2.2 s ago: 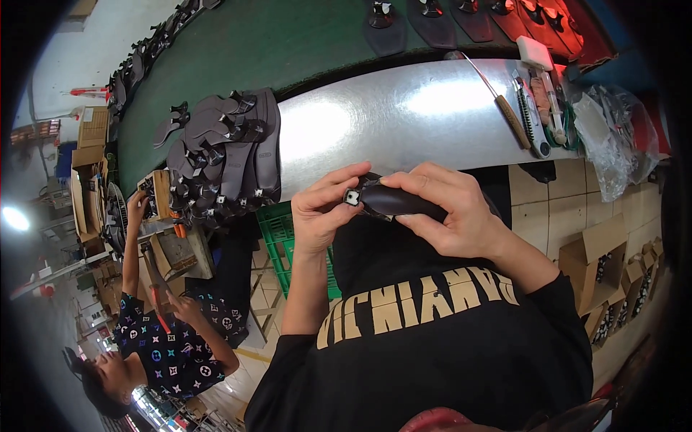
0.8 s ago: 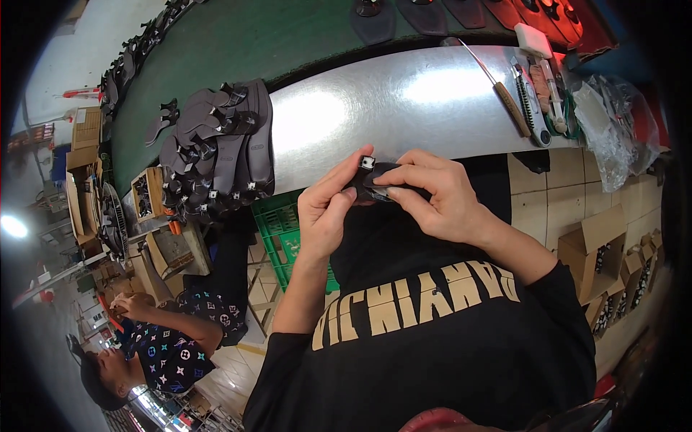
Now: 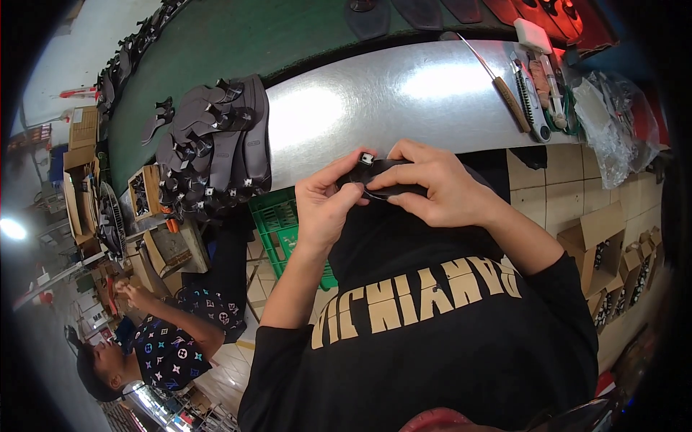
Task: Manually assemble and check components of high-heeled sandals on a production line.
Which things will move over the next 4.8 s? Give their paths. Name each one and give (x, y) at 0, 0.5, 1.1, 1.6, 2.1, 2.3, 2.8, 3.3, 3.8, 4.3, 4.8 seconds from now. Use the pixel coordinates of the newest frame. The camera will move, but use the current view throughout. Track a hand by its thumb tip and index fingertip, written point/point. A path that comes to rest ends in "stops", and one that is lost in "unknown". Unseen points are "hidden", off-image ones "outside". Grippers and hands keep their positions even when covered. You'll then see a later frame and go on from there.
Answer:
black sandal sole with heel: (409, 181) (407, 184) (416, 185) (423, 193) (413, 201) (383, 150) (374, 98) (394, 101) (386, 119) (301, 86) (265, 67)
wooden-handled metal file: (497, 81) (497, 81) (497, 81) (497, 81) (497, 81) (497, 81) (441, 110) (400, 149) (381, 168) (382, 168) (392, 166)
left hand: (358, 184)/(360, 149) (358, 177)/(363, 145) (349, 168)/(367, 155) (366, 183)/(380, 175) (363, 186)/(369, 177) (306, 181)/(306, 165) (328, 142)/(344, 136) (341, 136)/(358, 140) (275, 162)/(337, 154) (296, 141)/(337, 138) (213, 145)/(250, 133)
right hand: (399, 198)/(383, 186) (390, 203)/(387, 185) (396, 186)/(400, 170) (397, 189)/(408, 184) (392, 177)/(395, 177) (418, 110)/(417, 84) (454, 119)/(442, 109) (405, 154)/(390, 139) (393, 171)/(383, 176) (391, 174)/(391, 173) (395, 158)/(394, 160)

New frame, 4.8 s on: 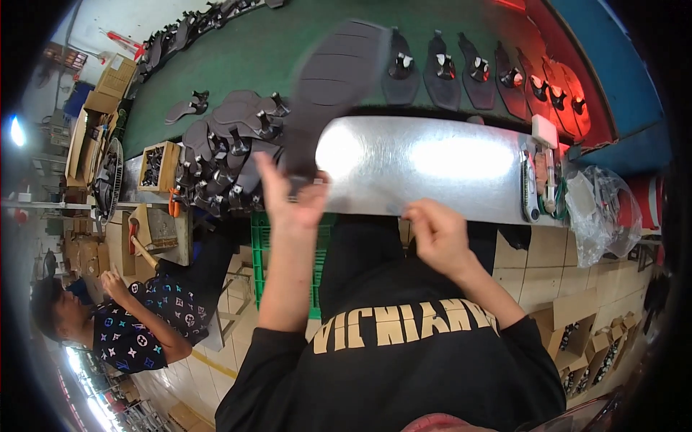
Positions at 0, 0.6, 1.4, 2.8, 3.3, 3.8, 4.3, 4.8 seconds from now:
black sandal sole with heel: (400, 69) (400, 69) (422, 167) (413, 226) (421, 233) (428, 242) (425, 237) (423, 237)
wooden-handled metal file: (409, 219) (503, 160) (505, 171) stops
left hand: (256, 153)/(290, 155) (305, 90)/(300, 78) (407, 173)/(414, 153) (367, 220)/(367, 192) (369, 230)/(373, 201) (369, 246)/(384, 219) (374, 231)/(392, 202) (376, 233)/(386, 201)
right hand: (413, 213)/(411, 215) (503, 175)/(507, 156) (469, 164)/(469, 163) (419, 247)/(414, 207) (425, 247)/(415, 214) (421, 254)/(416, 223) (418, 245)/(413, 230) (414, 249)/(404, 236)

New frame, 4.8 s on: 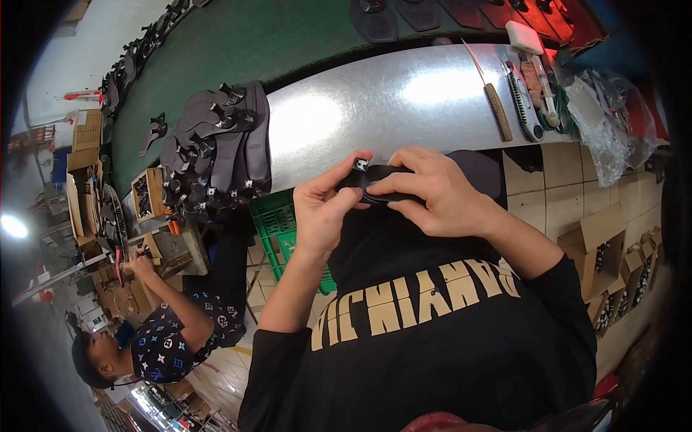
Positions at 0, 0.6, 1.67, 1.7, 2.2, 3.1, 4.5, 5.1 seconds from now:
black sandal sole with heel: (413, 181) (410, 179) (403, 188) (397, 171) (346, 116) (404, 121) (375, 109) (330, 92)
wooden-handled metal file: (489, 87) (489, 87) (489, 87) (489, 87) (446, 113) (387, 175) (365, 159) (371, 176)
left hand: (355, 190)/(356, 153) (344, 178)/(349, 142) (345, 183)/(349, 172) (335, 178)/(340, 167) (316, 158)/(334, 150) (286, 160)/(334, 162) (336, 144)/(363, 147) (304, 143)/(308, 130)
right hand: (401, 198)/(383, 187) (393, 200)/(389, 186) (396, 179)/(398, 170) (399, 173)/(400, 161) (448, 125)/(439, 100) (386, 173)/(366, 162) (362, 182)/(348, 147) (362, 187)/(339, 163)

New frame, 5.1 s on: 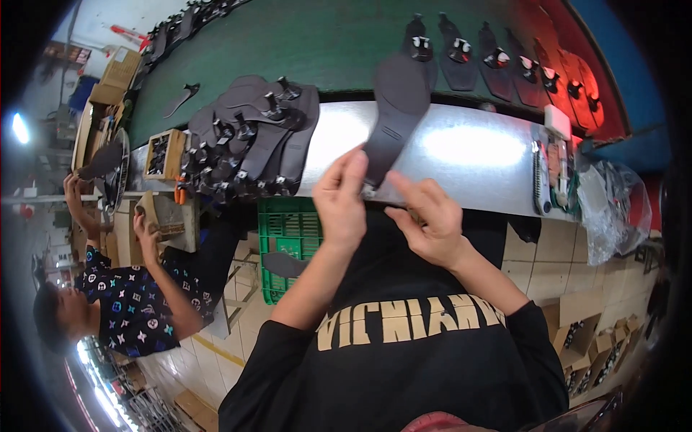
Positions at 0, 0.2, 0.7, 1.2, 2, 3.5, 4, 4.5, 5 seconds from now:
black sandal sole with heel: (394, 121) (243, 98) hidden hidden hidden hidden hidden hidden hidden
black sandal sole with heel: (288, 266) (288, 266) (289, 263) (264, 219) (383, 226) (397, 243) (387, 245) (390, 246) (354, 222)
wooden-handled metal file: (409, 205) (439, 168) (446, 159) (381, 222) (421, 212) (406, 197) (412, 199) (411, 199) (442, 187)
left hand: (357, 158)/(362, 147) (214, 134)/(224, 123) (321, 281)/(326, 261) (274, 233)/(253, 228) (384, 181)/(392, 163) (358, 196)/(391, 195) (346, 188)/(386, 191) (354, 189)/(390, 191) (327, 176)/(320, 140)
right hand: (396, 213)/(388, 185) (429, 188)/(427, 151) (440, 175)/(436, 148) (364, 242)/(356, 205) (404, 228)/(406, 222) (391, 203)/(383, 194) (391, 203)/(385, 196) (391, 202)/(385, 196) (444, 173)/(428, 160)

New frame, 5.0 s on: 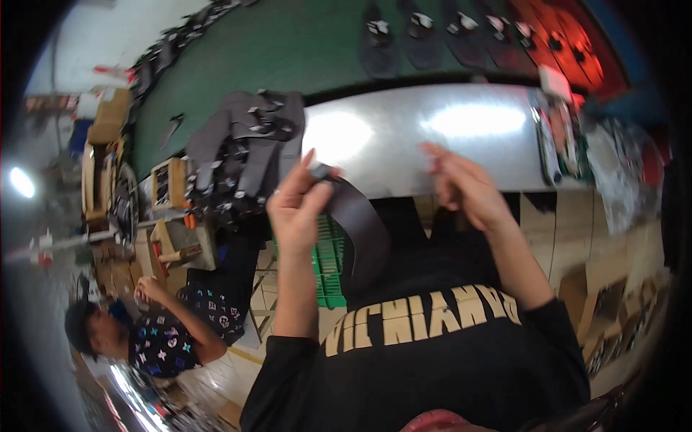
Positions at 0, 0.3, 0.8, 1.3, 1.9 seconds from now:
black sandal sole with heel: (362, 225) (172, 121) (216, 143) stops
black sandal sole with heel: (378, 40) (378, 40) (378, 40) (373, 30) (430, 174)
wooden-handled metal file: (446, 178) (525, 130) (519, 128) (525, 142) (525, 142)
left hand: (324, 187)/(311, 151) (161, 182)/(142, 177) (302, 67)/(282, 55) (370, 28)/(351, 21) (374, 192)/(371, 167)
right hand: (444, 164)/(427, 152) (526, 139)/(522, 115) (516, 132)/(518, 103) (490, 156)/(490, 130) (434, 209)/(455, 183)

